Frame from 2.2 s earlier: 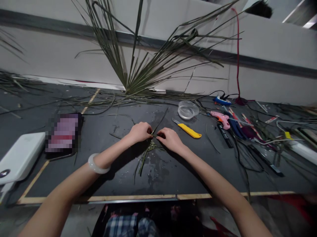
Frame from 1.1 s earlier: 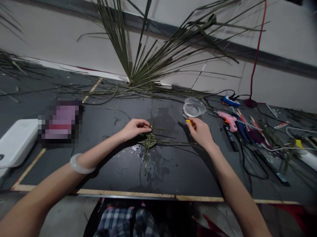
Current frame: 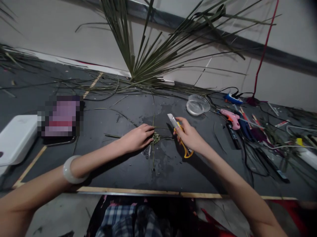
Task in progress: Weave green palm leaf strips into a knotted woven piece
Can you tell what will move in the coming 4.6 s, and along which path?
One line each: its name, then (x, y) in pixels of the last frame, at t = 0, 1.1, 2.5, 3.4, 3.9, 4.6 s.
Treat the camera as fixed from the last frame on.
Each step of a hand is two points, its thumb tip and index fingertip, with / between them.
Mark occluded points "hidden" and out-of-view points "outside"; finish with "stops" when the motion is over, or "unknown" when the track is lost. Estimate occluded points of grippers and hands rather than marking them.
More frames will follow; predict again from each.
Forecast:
yellow utility knife: (180, 136) (167, 152) (166, 153) (166, 156) (184, 119) (188, 123)
right hand: (175, 127)/(173, 119) (163, 139)/(157, 132) (163, 142)/(158, 130) (163, 146)/(158, 132) (183, 119)/(178, 111) (159, 127)/(159, 129)

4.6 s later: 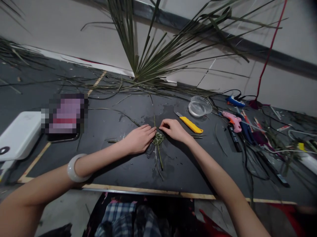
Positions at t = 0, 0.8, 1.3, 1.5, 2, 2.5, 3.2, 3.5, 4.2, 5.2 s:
yellow utility knife: (190, 124) (190, 124) (190, 124) (190, 124) (190, 124) (190, 124) (190, 124) (190, 124) (190, 124) (174, 139)
left hand: (152, 140)/(156, 132) (151, 140)/(156, 133) (152, 140)/(156, 133) (152, 141)/(156, 134) (152, 141)/(157, 133) (152, 141)/(158, 134) (154, 139)/(157, 136) (154, 139)/(157, 134) (160, 126)/(162, 126) (160, 125)/(159, 126)
right hand: (160, 128)/(161, 130) (161, 129)/(160, 129) (159, 128)/(158, 129) (160, 128)/(158, 130) (160, 127)/(159, 130) (161, 128)/(160, 130) (162, 128)/(157, 127) (162, 127)/(160, 129) (169, 121)/(163, 121) (177, 144)/(172, 137)

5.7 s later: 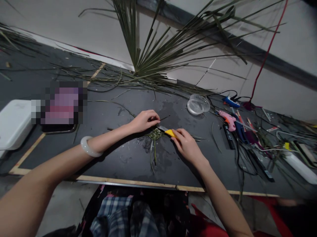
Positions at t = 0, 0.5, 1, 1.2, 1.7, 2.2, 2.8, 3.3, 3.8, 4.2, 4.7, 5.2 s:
yellow utility knife: (171, 133) (171, 133) (171, 132) (173, 129) (189, 124) (190, 125) (185, 131) (189, 136) (184, 134) (182, 135) (179, 133) (181, 130)
left hand: (160, 121)/(158, 122) (153, 130)/(154, 130) (154, 131)/(154, 133) (156, 133)/(155, 136) (150, 107)/(147, 110) (156, 126)/(150, 121) (151, 127)/(153, 124) (158, 130)/(166, 125) (162, 125)/(166, 121) (166, 124)/(166, 123) (166, 122)/(166, 123) (161, 128)/(163, 129)
right hand: (173, 138)/(169, 131) (172, 137)/(169, 128) (173, 136)/(170, 128) (173, 134)/(171, 126) (189, 127)/(189, 120) (190, 127)/(190, 121) (186, 133)/(183, 128) (190, 139)/(186, 134) (187, 137)/(182, 133) (185, 139)/(181, 133) (182, 136)/(176, 131) (185, 133)/(178, 128)

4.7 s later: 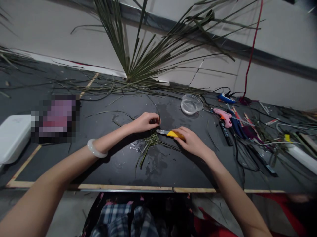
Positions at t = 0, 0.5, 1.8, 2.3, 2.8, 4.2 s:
yellow utility knife: (173, 134) (175, 132) (166, 129) (166, 129) (166, 129) (174, 122)
left hand: (158, 125)/(160, 125) (154, 131)/(156, 132) (150, 139)/(151, 140) (150, 139)/(150, 141) (150, 139)/(149, 141) (146, 112)/(146, 108)
right hand: (176, 137)/(170, 132) (178, 133)/(171, 130) (169, 132)/(162, 126) (169, 132)/(163, 126) (169, 132)/(163, 126) (175, 125)/(171, 120)

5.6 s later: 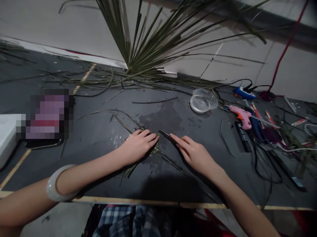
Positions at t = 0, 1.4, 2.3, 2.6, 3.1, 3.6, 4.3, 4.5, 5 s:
yellow utility knife: (175, 142) (174, 143) (176, 143) (183, 137) (190, 132) (190, 132) (190, 132) (190, 132) (186, 129)
right hand: (179, 147)/(169, 135) (181, 150)/(170, 141) (183, 150)/(172, 141) (187, 143)/(179, 134) (161, 135)/(156, 133) (161, 133)/(161, 136) (160, 133)/(159, 135) (164, 125)/(163, 127) (180, 126)/(179, 123)

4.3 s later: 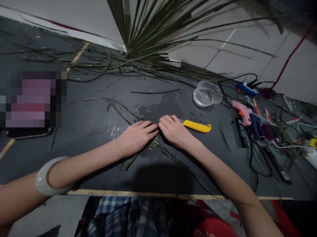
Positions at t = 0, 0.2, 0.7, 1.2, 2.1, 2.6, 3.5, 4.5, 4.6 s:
yellow utility knife: (193, 126) (193, 126) (189, 123) (173, 132) (172, 138) (173, 136) stops
right hand: (161, 126)/(159, 128) (165, 117)/(163, 119) (181, 120)/(181, 116) (175, 133)/(166, 122) (177, 144)/(164, 131) (185, 142)/(165, 131) (182, 144)/(165, 134) (182, 145)/(166, 136) (182, 145)/(166, 137)

